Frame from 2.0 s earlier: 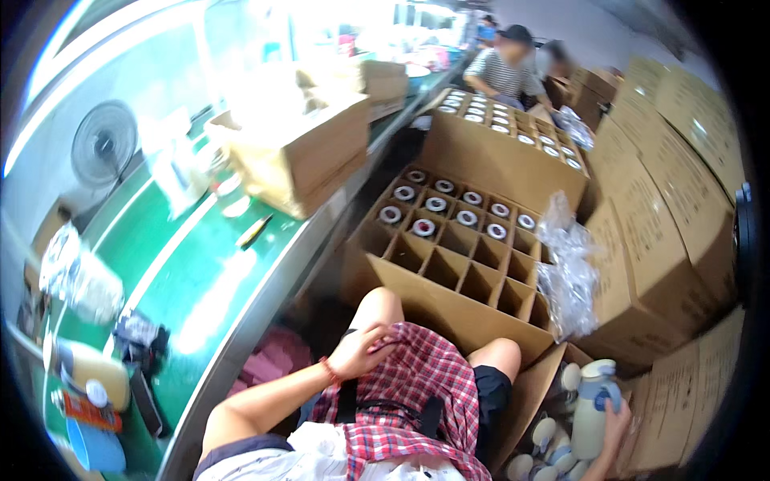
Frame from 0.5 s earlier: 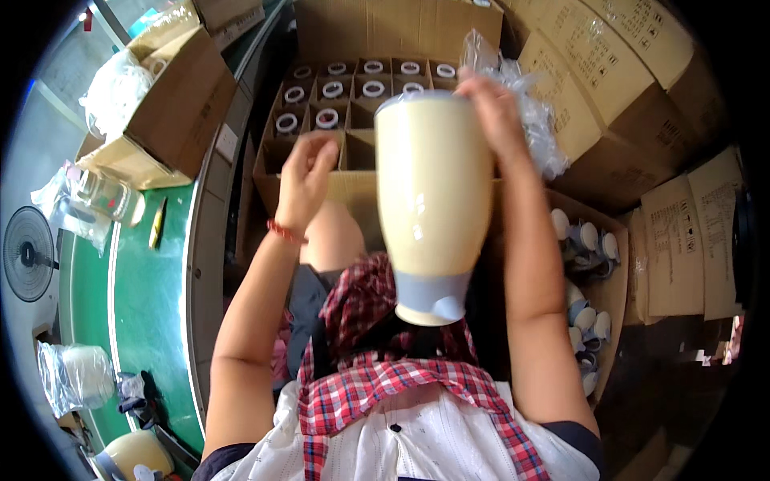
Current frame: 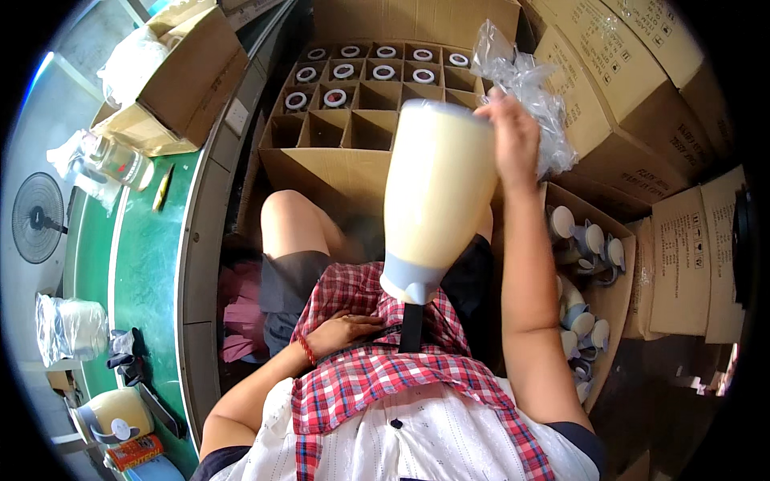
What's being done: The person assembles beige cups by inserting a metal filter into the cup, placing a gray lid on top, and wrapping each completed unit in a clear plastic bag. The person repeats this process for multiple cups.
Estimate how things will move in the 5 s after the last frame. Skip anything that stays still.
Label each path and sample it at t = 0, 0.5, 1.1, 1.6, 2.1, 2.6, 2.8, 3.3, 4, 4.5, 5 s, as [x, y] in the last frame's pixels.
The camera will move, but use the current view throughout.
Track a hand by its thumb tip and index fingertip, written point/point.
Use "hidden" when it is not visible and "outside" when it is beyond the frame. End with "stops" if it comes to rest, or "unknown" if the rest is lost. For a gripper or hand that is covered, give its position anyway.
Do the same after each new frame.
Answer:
beige cup with gray neck and handle: [436, 198] [383, 245] [380, 241] [376, 275] [374, 231] [385, 187] [386, 207] [378, 226] [385, 234] stops
round gray lid: [448, 109] [377, 164] [380, 161] [375, 197] [379, 184] [392, 156] [395, 162] [388, 163] [319, 51] [332, 75] [248, 150]
left hand: [368, 341]/[383, 329] [336, 327]/[342, 319] [364, 362]/[384, 354] [278, 389]/[292, 380] [356, 146]/[393, 154] [312, 106]/[348, 98] [348, 149]/[381, 149] [319, 132]/[352, 135] [309, 81]/[305, 64] [338, 93]/[338, 82] [275, 160]/[284, 162]
right hand: [493, 92]/[483, 119] [396, 141]/[416, 166] [390, 139]/[411, 156] [389, 192]/[410, 203] [400, 151]/[397, 195] [439, 127]/[419, 131] [418, 156]/[397, 162] [430, 144]/[404, 146] [377, 95]/[361, 51] [355, 88]/[374, 38] [349, 110]/[343, 98]

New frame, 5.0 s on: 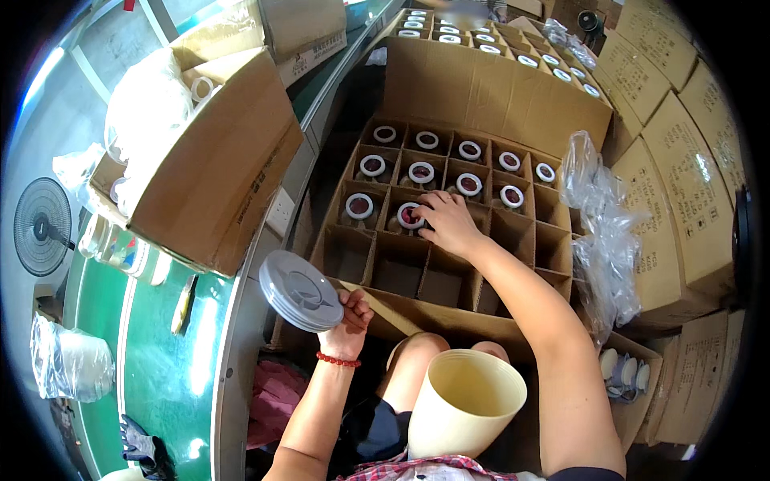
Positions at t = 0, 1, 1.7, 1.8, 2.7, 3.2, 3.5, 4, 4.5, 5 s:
round gray lid: [301, 291] [366, 254] [375, 277] [371, 281] [330, 305] [368, 298] [371, 298] [373, 300] [378, 300] [488, 318]
shiny metal filter with white rim: [409, 219] [452, 279] [483, 357] [481, 355] [475, 382] [465, 381] [475, 382] stops
left hand: [330, 295]/[342, 300] [396, 242]/[455, 240] [400, 289]/[430, 279] [396, 292]/[427, 280] [341, 330]/[370, 315] [326, 333]/[339, 320] [327, 331]/[340, 319] [330, 335]/[342, 318] [334, 333]/[343, 313] [426, 331]/[431, 293]
right hand: [423, 233]/[418, 215] [505, 331]/[519, 280] [477, 358]/[490, 315] [473, 365]/[492, 325] [482, 401]/[467, 361] [452, 397]/[480, 363] [480, 401]/[482, 372] [474, 400]/[475, 369] [476, 397]/[470, 378] [555, 309]/[525, 283]

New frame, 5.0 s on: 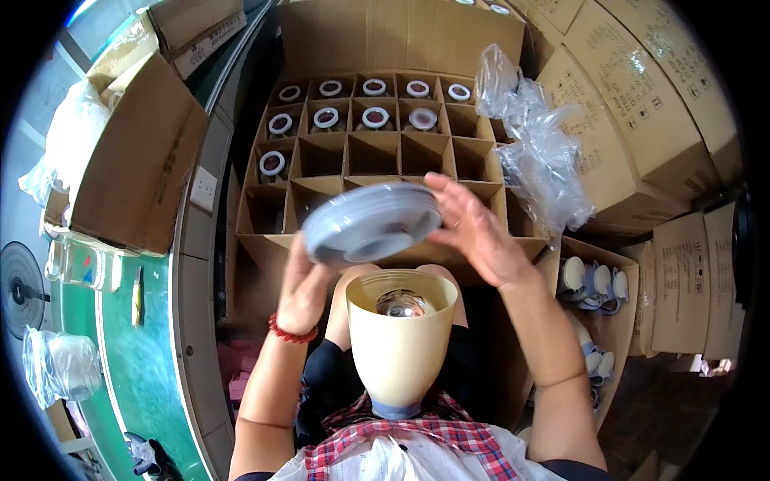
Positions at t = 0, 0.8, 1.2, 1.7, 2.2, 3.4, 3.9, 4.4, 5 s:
beige cup with gray neck and handle: [399, 343] [401, 350] [401, 351] [394, 356] [398, 357] [417, 352] [417, 361] [418, 347] [397, 361]
round gray lid: [371, 222] [404, 287] [404, 289] [400, 295] [406, 294] [450, 290] [380, 281] [433, 295] [398, 308]
left hand: [334, 258]/[332, 219] [347, 287]/[369, 292] [344, 273]/[376, 272] [342, 285]/[368, 299] [360, 303]/[372, 306] [417, 303]/[419, 299] [470, 312]/[459, 299] [409, 309]/[416, 302] [343, 309]/[367, 320]
right hand: [461, 206]/[429, 189] [454, 302]/[439, 297] [477, 252]/[434, 257] [453, 275]/[436, 272] [447, 259]/[408, 269] [440, 239]/[405, 262] [409, 226]/[372, 261] [459, 229]/[422, 252] [449, 300]/[434, 292]

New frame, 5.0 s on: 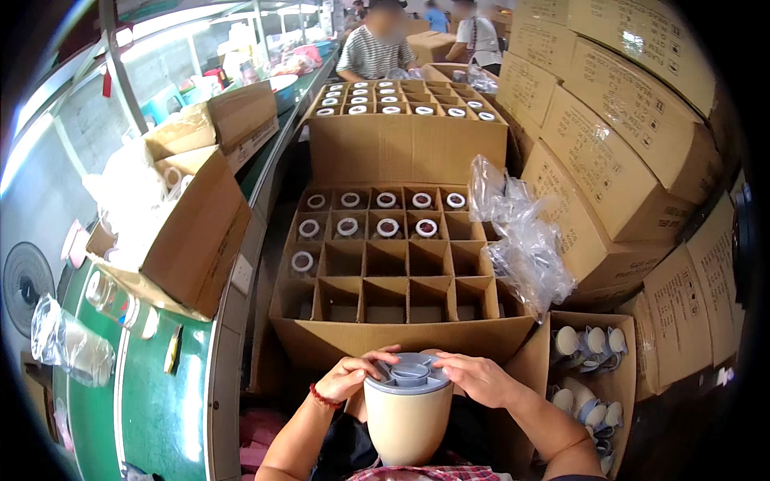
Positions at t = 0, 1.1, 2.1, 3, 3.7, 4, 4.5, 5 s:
beige cup with gray neck and handle: [408, 421] [412, 426] [404, 437] [411, 428] [410, 456] [413, 453] [426, 443] [440, 431]
round gray lid: [408, 373] [429, 374] [409, 386] [423, 379] [432, 419] [454, 423] [477, 425] [477, 405]
left hand: [365, 372]/[383, 381] [420, 392]/[422, 388] [370, 382]/[385, 388] [400, 391]/[409, 385] [410, 371]/[417, 373] [399, 398]/[405, 395] [399, 411]/[391, 417] [414, 453]/[399, 439]
right hand: [448, 364]/[437, 363] [419, 339]/[391, 356] [435, 361]/[425, 358] [437, 347]/[417, 352] [451, 427]/[440, 407] [462, 429]/[477, 419] [504, 428]/[484, 428] [479, 412]/[491, 401]

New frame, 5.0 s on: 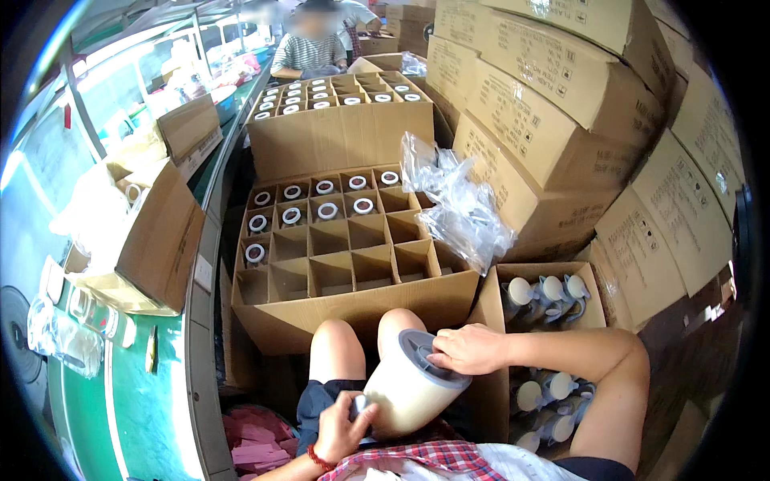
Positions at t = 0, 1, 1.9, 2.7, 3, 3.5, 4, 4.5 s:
beige cup with gray neck and handle: [407, 392] [371, 378] [371, 378] [332, 388] [82, 408] [76, 410] [68, 393] [68, 393]
round gray lid: [433, 358] [369, 324] [369, 324] hidden hidden [485, 270] hidden hidden
clear plastic bag: hidden [432, 241] [364, 315] [325, 384] [59, 396] [63, 403] [62, 391] [62, 391]
beige cup with gray neck and handle: hidden hidden hidden hidden hidden [529, 293] [362, 386] [376, 379]
left hand: [378, 407]/[362, 397] [391, 265]/[379, 254] [300, 381]/[306, 383] [273, 433]/[272, 423] [67, 429]/[71, 431] [59, 374]/[44, 371] [322, 330]/[334, 332] [327, 309]/[359, 314]
right hand: [431, 359]/[443, 350] [437, 240]/[428, 247] [421, 410]/[421, 406] [529, 354]/[540, 326] [546, 336]/[557, 305] [565, 329]/[587, 283] [407, 425]/[409, 400] [376, 307]/[353, 312]

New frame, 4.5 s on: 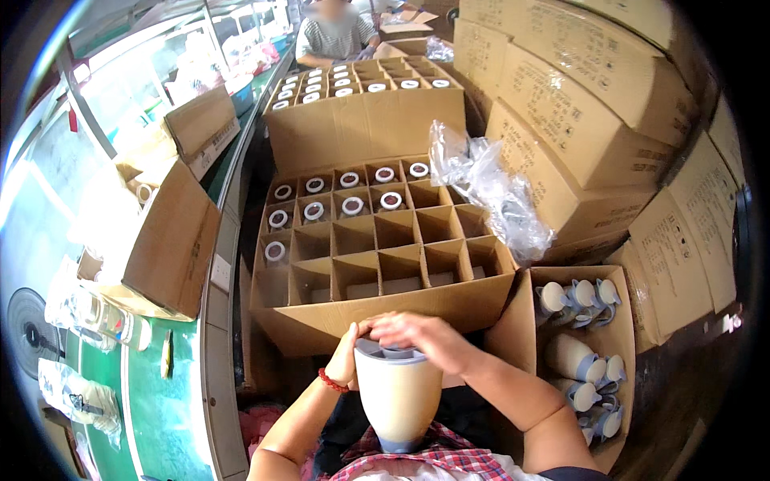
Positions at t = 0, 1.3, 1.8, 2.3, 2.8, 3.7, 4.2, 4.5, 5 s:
beige cup with gray neck and handle: [399, 397] [400, 402] [411, 378] [403, 377] [396, 409] [402, 390] [398, 370] stops
round gray lid: [392, 350] [392, 335] [402, 332] [395, 332] [381, 333] [396, 335] [310, 298] [246, 331] [236, 323]
shiny metal filter with white rim: [274, 254] [274, 254] [274, 254] [274, 254] [274, 254] [274, 254] [274, 254] [278, 259] [261, 241]
left hand: [351, 319]/[386, 324] [415, 360]/[420, 303] [289, 170]/[263, 152] [351, 311]/[366, 285] [388, 378]/[445, 303] [363, 335]/[373, 303] [286, 307]/[291, 301] [259, 330]/[270, 330] [260, 310]/[277, 295]
right hand: [404, 323]/[379, 325] [375, 283]/[363, 293] [420, 310]/[407, 311] [412, 303]/[397, 306] [378, 280]/[362, 290] [410, 295]/[391, 305] [338, 269]/[335, 269] [290, 264]/[282, 253] [274, 243]/[273, 239]

